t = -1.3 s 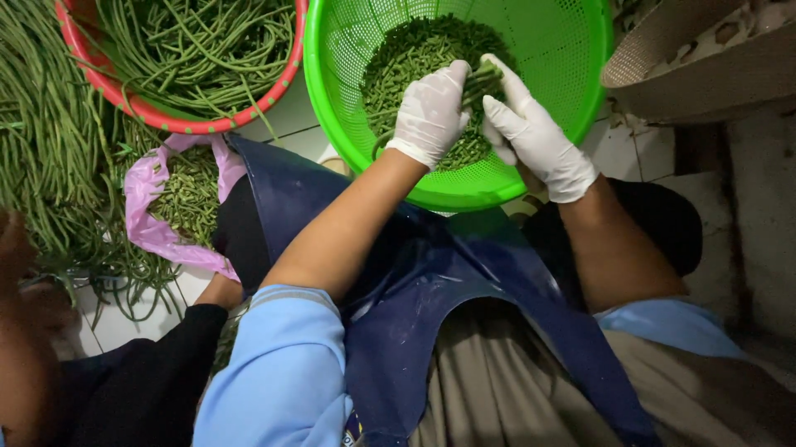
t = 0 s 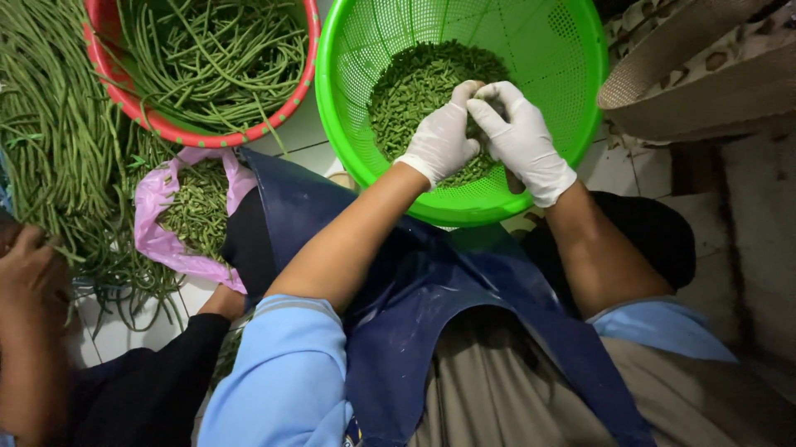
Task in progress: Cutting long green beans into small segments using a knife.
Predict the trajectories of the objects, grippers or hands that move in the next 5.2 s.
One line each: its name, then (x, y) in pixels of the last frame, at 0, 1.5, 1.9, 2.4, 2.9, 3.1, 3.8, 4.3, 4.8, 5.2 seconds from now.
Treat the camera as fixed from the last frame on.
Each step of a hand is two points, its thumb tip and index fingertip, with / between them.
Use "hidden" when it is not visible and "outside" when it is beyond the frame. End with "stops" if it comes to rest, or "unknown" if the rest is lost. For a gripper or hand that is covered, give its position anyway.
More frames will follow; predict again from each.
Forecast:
bunch of long green beans: (476, 122) (461, 106) (468, 102) (468, 112) (476, 122) (473, 122) (460, 102) (465, 103) (446, 105) (427, 103)
small knife with wooden handle: (500, 143) (509, 150) (501, 141) (505, 136) (502, 126) (507, 116) (503, 152) (494, 136) (493, 102) (474, 115)
left hand: (469, 140)/(479, 87) (462, 126)/(464, 93) (467, 127)/(470, 96) (467, 131)/(470, 107) (475, 135)/(480, 82) (484, 148)/(488, 76) (460, 122)/(459, 94) (462, 131)/(468, 103) (483, 107)/(464, 93) (452, 89)/(437, 103)
right hand: (472, 103)/(478, 105) (490, 123)/(471, 90) (486, 117)/(476, 82) (488, 88)/(487, 68) (474, 99)/(478, 110) (482, 92)/(486, 108) (484, 126)/(493, 77) (487, 102)/(481, 93) (480, 99)/(509, 55) (470, 144)/(498, 65)

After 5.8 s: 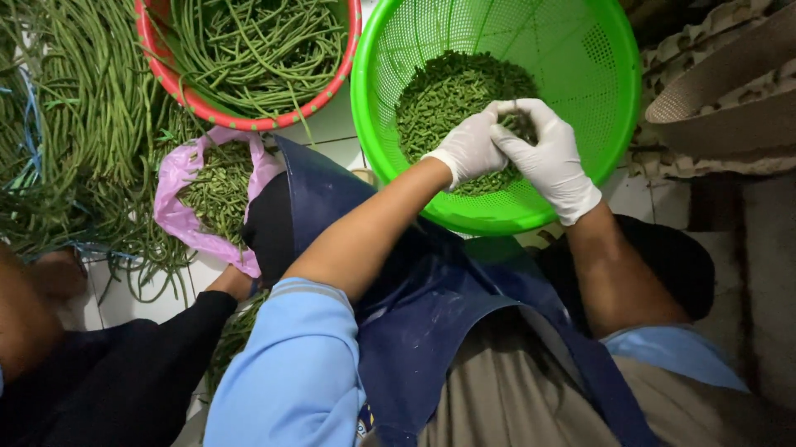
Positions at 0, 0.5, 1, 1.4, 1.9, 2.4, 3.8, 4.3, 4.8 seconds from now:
bunch of long green beans: (504, 128) (496, 135) (491, 117) (496, 112) (496, 120) (484, 111) (492, 103) (501, 109) (491, 134)
small knife with wooden handle: (524, 129) (539, 114) (565, 122) (526, 159) (522, 147) hidden (534, 163) (528, 149) (527, 142)
left hand: (517, 147)/(515, 111) (512, 157)/(514, 119) (497, 135)/(488, 114) (493, 128)/(492, 110) (500, 128)/(498, 123) (487, 134)/(487, 98) (489, 122)/(487, 101) (486, 109)/(490, 102) (497, 122)/(498, 119)
right hand: (488, 125)/(501, 105) (500, 121)/(512, 115) (574, 95)/(559, 59) (516, 135)/(516, 93) (511, 114)/(509, 110) (525, 100)/(561, 57) (522, 140)/(525, 99) (518, 124)/(508, 102) (514, 103)/(513, 119)

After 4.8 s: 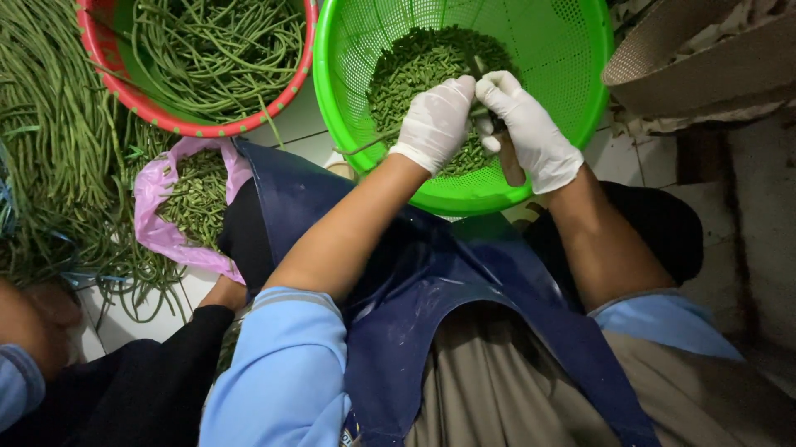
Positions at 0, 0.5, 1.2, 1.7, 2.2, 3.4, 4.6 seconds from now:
bunch of long green beans: (460, 115) (467, 128) (463, 91) (463, 83) (467, 100) (460, 90) (473, 99)
small knife with wooden handle: (496, 120) (498, 111) (515, 94) (494, 132) (495, 119) (511, 91) (496, 119)
left hand: (467, 102)/(467, 98) (469, 124)/(469, 51) (465, 109)/(465, 96) (462, 97)/(456, 85) (467, 118)/(469, 87) (465, 109)/(458, 86) (471, 117)/(476, 69)
right hand: (477, 81)/(479, 97) (465, 94)/(471, 91) (495, 75)/(504, 31) (474, 111)/(472, 67) (477, 81)/(473, 77) (505, 67)/(500, 39) (483, 76)/(478, 74)

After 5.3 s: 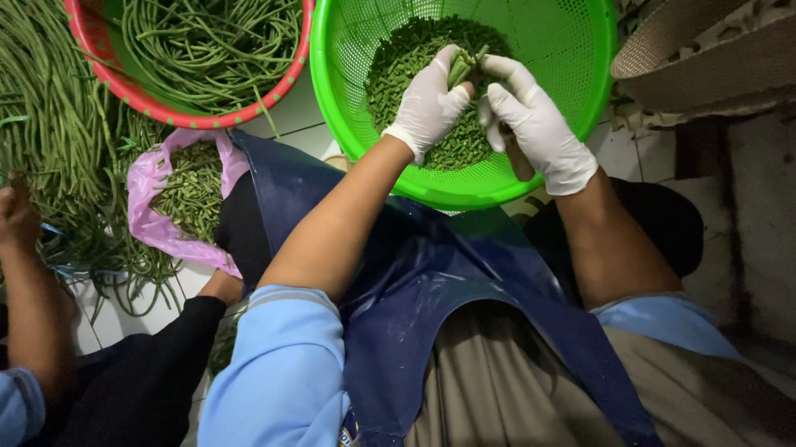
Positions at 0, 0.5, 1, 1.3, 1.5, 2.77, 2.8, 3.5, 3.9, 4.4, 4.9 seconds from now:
bunch of long green beans: (456, 73) (444, 63) (476, 108) (474, 106) (471, 102) (463, 107) (465, 99) (474, 88) (472, 100) (465, 80) (472, 84)
small knife with wooden handle: (499, 118) (512, 88) (506, 94) (505, 90) (511, 79) (496, 119) (496, 119) (513, 101) (515, 80) (521, 115) (497, 126)
left hand: (470, 85)/(465, 48) (459, 67)/(451, 50) (471, 119)/(480, 40) (478, 118)/(486, 43) (481, 120)/(482, 96) (470, 101)/(469, 91) (471, 104)/(470, 94) (469, 110)/(479, 51) (478, 118)/(478, 82) (468, 96)/(464, 75) (471, 104)/(468, 77)
right hand: (490, 87)/(482, 62) (504, 52)/(499, 33) (470, 86)/(480, 82) (471, 81)/(481, 88) (478, 76)/(486, 85) (480, 74)/(488, 80) (481, 72)/(492, 82) (475, 97)/(478, 71) (483, 73)/(489, 85) (510, 69)/(509, 23) (486, 92)/(479, 74)

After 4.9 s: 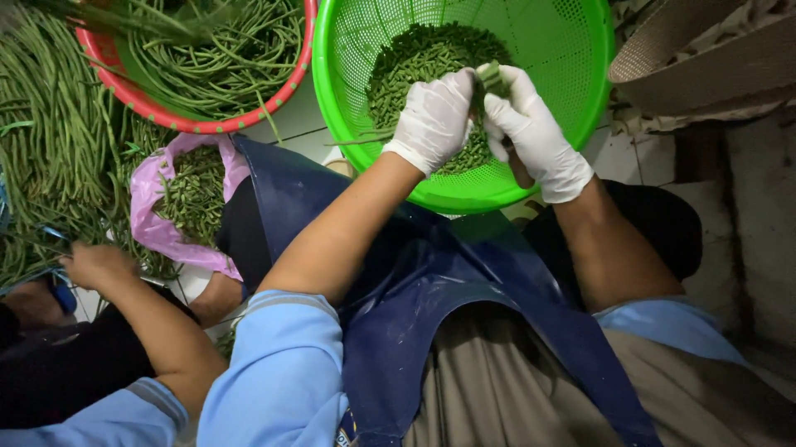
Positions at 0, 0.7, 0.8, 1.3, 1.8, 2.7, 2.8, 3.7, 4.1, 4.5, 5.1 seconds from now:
bunch of long green beans: (473, 89) (473, 108) (473, 108) (469, 101) (466, 83) (464, 88) (466, 92) (487, 120) (468, 128) (472, 140) (468, 134)
small knife with wooden handle: (498, 130) (507, 103) (507, 101) (513, 85) (498, 132) (514, 74) (521, 75) (523, 101) (538, 100) (507, 119) (494, 112)
left hand: (472, 109)/(468, 82) (471, 115)/(476, 49) (474, 114)/(474, 47) (472, 113)/(471, 95) (463, 98)/(463, 82) (477, 103)/(486, 77) (477, 111)/(488, 77) (499, 142)/(506, 90) (395, 61)/(398, 31) (467, 145)/(465, 93) (480, 143)/(473, 128)
right hand: (486, 97)/(479, 79) (478, 88)/(477, 76) (473, 86)/(476, 91) (485, 82)/(480, 67) (481, 105)/(478, 60) (492, 80)/(512, 35) (492, 77)/(501, 63) (498, 93)/(508, 107) (508, 84)/(520, 105) (483, 112)/(491, 115) (473, 112)/(476, 115)

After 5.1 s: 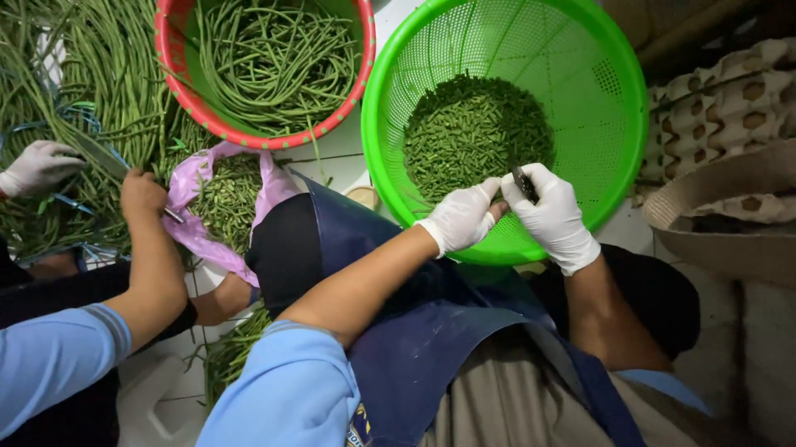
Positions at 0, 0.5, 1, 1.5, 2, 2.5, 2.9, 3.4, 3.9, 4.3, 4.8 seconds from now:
bunch of long green beans: (498, 199) (499, 179) (492, 170) (498, 185) (486, 182) (497, 191) (500, 186) (493, 173) (496, 178) (500, 186) (492, 181)
small knife with wooden handle: (526, 186) (533, 202) (524, 216) (520, 210) (558, 180) (534, 188) (535, 187) (527, 214) (528, 217) (518, 213) (525, 191)
left hand: (507, 207)/(502, 191) (503, 191)/(501, 176) (493, 182)/(493, 169) (506, 197)/(499, 189) (501, 185)/(511, 170) (513, 211)/(518, 171) (504, 194)/(503, 178) (501, 185)/(496, 173) (505, 191)/(500, 197) (513, 204)/(508, 207) (494, 195)/(510, 171)
right hand: (507, 182)/(509, 186) (534, 166)/(529, 144) (510, 196)/(514, 153) (513, 175)/(508, 168) (524, 173)/(536, 149) (509, 175)/(513, 179) (509, 165)/(513, 165) (518, 187)/(516, 149) (512, 196)/(516, 148) (503, 188)/(499, 173) (502, 187)/(500, 160)

